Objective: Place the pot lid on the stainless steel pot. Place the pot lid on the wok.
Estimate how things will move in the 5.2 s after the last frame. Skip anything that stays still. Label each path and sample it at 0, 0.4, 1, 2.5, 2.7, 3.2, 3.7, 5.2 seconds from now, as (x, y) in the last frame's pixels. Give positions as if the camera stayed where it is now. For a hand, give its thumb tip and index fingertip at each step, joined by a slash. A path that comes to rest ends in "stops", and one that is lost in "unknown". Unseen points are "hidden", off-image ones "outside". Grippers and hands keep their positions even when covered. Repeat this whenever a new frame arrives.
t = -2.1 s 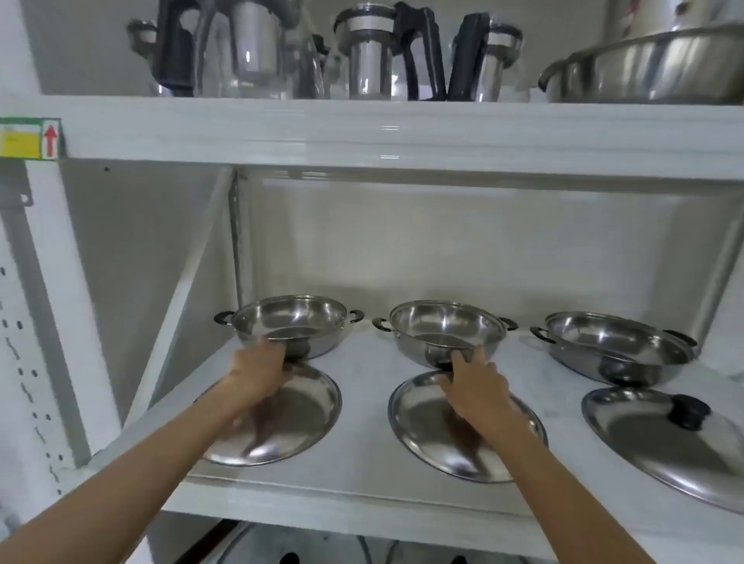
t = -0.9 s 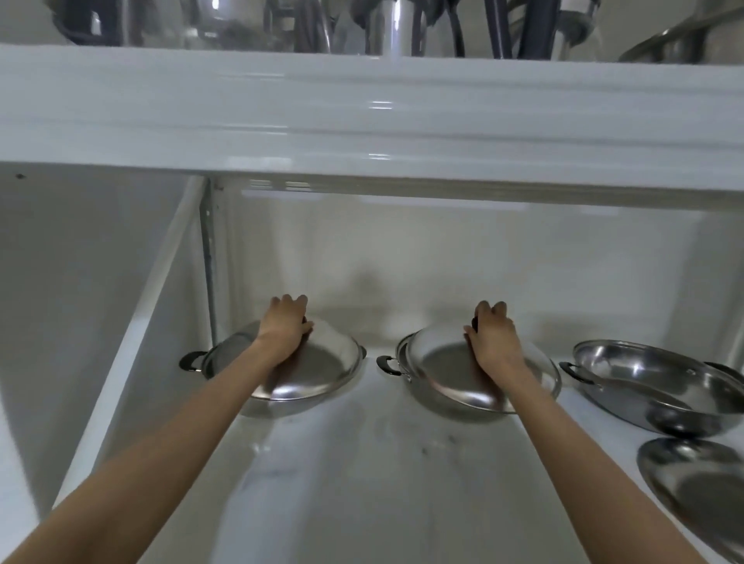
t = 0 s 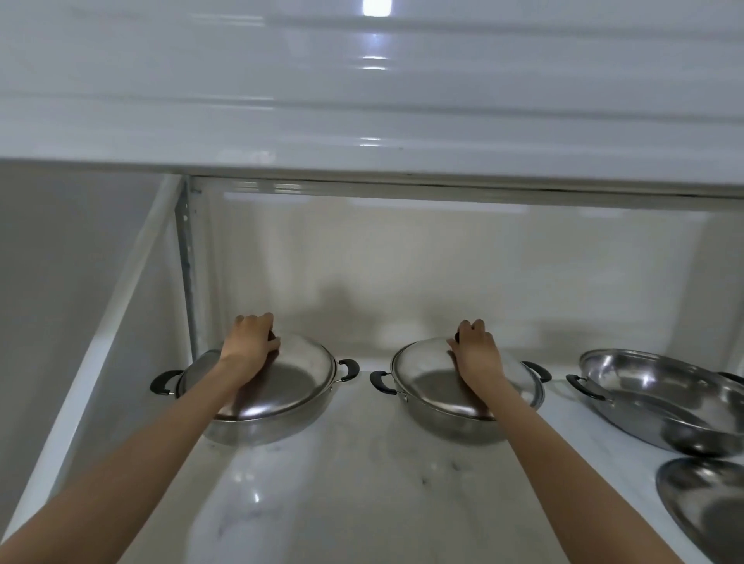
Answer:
stainless steel lid with black knob: (258, 377) (258, 377) (266, 356) stops
stainless steel lid with black knob: (711, 509) (711, 509) (711, 509) (640, 392) (619, 386) (619, 388) (630, 390) (702, 396)
left hand: (275, 336)/(264, 335) (281, 334)/(270, 328) (493, 409)/(475, 403) outside/(722, 358) (696, 365)/(673, 345) (670, 361)/(657, 347) (673, 366)/(663, 354) outside
right hand: (452, 342)/(465, 334) (470, 347)/(467, 327) (568, 398)/(555, 390) outside/(740, 340) (697, 350)/(696, 340) (668, 346)/(666, 341) (674, 352)/(674, 347) outside

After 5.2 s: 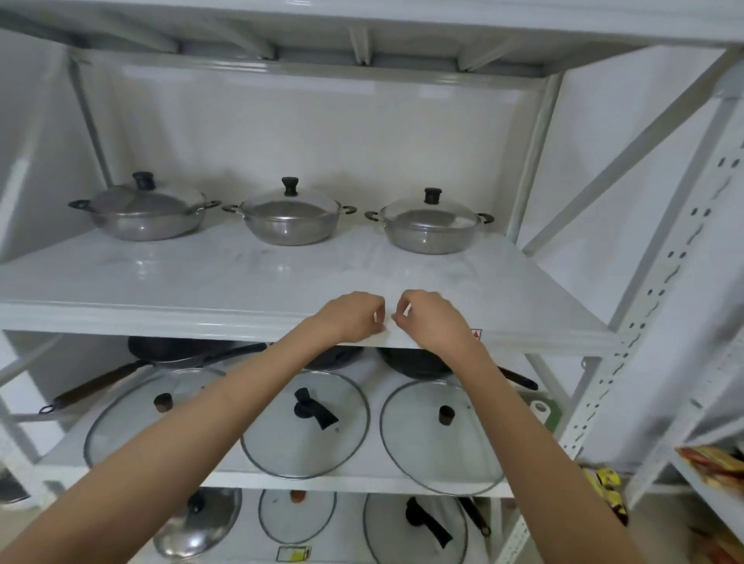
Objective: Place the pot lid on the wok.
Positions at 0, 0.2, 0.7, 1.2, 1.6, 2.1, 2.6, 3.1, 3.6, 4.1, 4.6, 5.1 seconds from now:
large glass lid with curved black handle: (305, 423) (305, 423) (305, 423) (302, 434) (307, 433) (311, 449) (306, 373) (319, 346) (322, 334) stops
large glass lid with tall brown knob: (449, 435) (449, 435) (449, 435) (449, 435) (450, 442) (451, 450) (449, 430) (438, 395) (422, 346) (417, 338) (426, 342) (424, 343)
left hand: (383, 321)/(379, 318) (363, 361)/(360, 358) (340, 414)/(334, 401) (318, 411)/(324, 407) (338, 403)/(341, 403) (343, 410)/(334, 410) (333, 340)/(334, 335) (340, 319)/(345, 317) (343, 310)/(348, 308) (337, 309)/(342, 317) stops
right hand: (397, 308)/(401, 310) (389, 351)/(396, 355) (402, 415)/(406, 417) (402, 421)/(402, 419) (428, 402)/(433, 396) (440, 416)/(444, 416) (431, 394)/(441, 402) (425, 359)/(435, 364) (415, 321)/(422, 320) (411, 314)/(415, 316) (418, 318)/(423, 319) (416, 319)/(421, 318)

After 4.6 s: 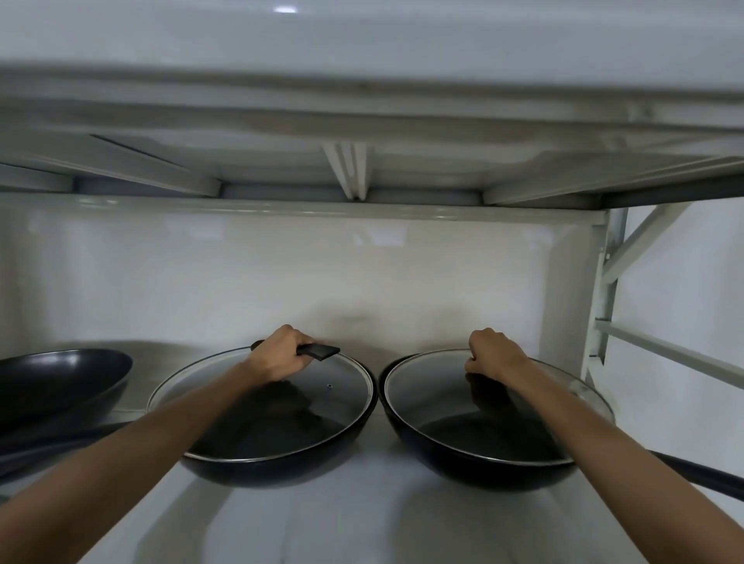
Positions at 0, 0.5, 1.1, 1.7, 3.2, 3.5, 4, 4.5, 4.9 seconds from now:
large glass lid with curved black handle: (263, 402) (265, 403) (272, 401) (280, 388) stops
left hand: (298, 351)/(311, 358) (301, 353)/(313, 363) (310, 354)/(305, 365) (292, 370)/(298, 352) outside outside outside outside outside
right hand: (469, 360)/(481, 359) (465, 360)/(476, 358) (468, 359)/(478, 355) (421, 355)/(426, 352) outside outside outside outside outside

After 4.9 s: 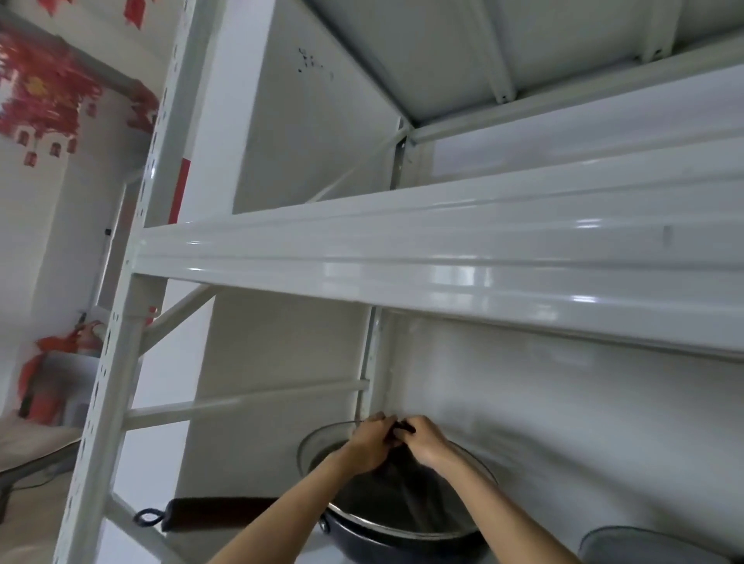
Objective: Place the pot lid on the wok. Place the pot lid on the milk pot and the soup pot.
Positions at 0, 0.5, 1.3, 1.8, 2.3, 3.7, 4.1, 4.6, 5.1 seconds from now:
large glass lid with short wooden knob: (396, 478) (402, 490) (406, 494) (404, 492) (406, 491) (382, 539) stops
left hand: (393, 439)/(394, 427) (398, 445)/(400, 435) (403, 448)/(405, 436) (402, 448)/(406, 429) (391, 458)/(398, 452) unknown
right hand: (394, 428)/(394, 439) (405, 439)/(405, 448) (408, 442)/(409, 449) (407, 440)/(411, 444) (405, 456)/(412, 449) unknown

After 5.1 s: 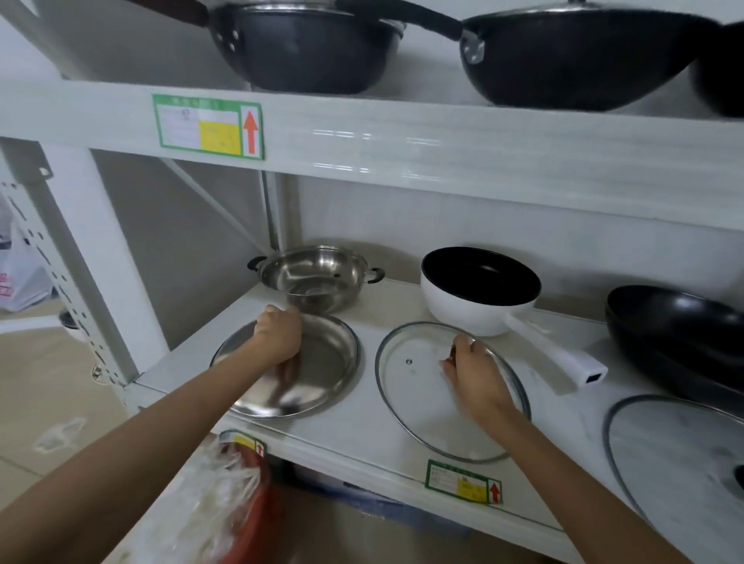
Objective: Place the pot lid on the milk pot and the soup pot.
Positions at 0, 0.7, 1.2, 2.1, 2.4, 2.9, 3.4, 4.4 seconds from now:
small stainless steel lid with black knob: (285, 363) (306, 287) (311, 276) (312, 270) stops
small glass lid with amber crown knob: (452, 391) (468, 297) (486, 282) (481, 276) stops
large glass lid with black stand handle: (695, 477) (695, 477) (695, 477) (695, 477) (695, 477) (695, 477) (695, 477) (664, 528)
left hand: (284, 324)/(284, 308) (310, 251)/(313, 242) (310, 249)/(313, 242) (315, 249)/(314, 232) (322, 256)/(322, 245) (392, 291)/(389, 282) (679, 384)/(658, 367) outside
right hand: (445, 356)/(457, 345) (459, 260)/(468, 253) (477, 252)/(486, 248) (472, 250)/(481, 244) (474, 267)/(478, 244) (481, 307)/(482, 303) outside outside

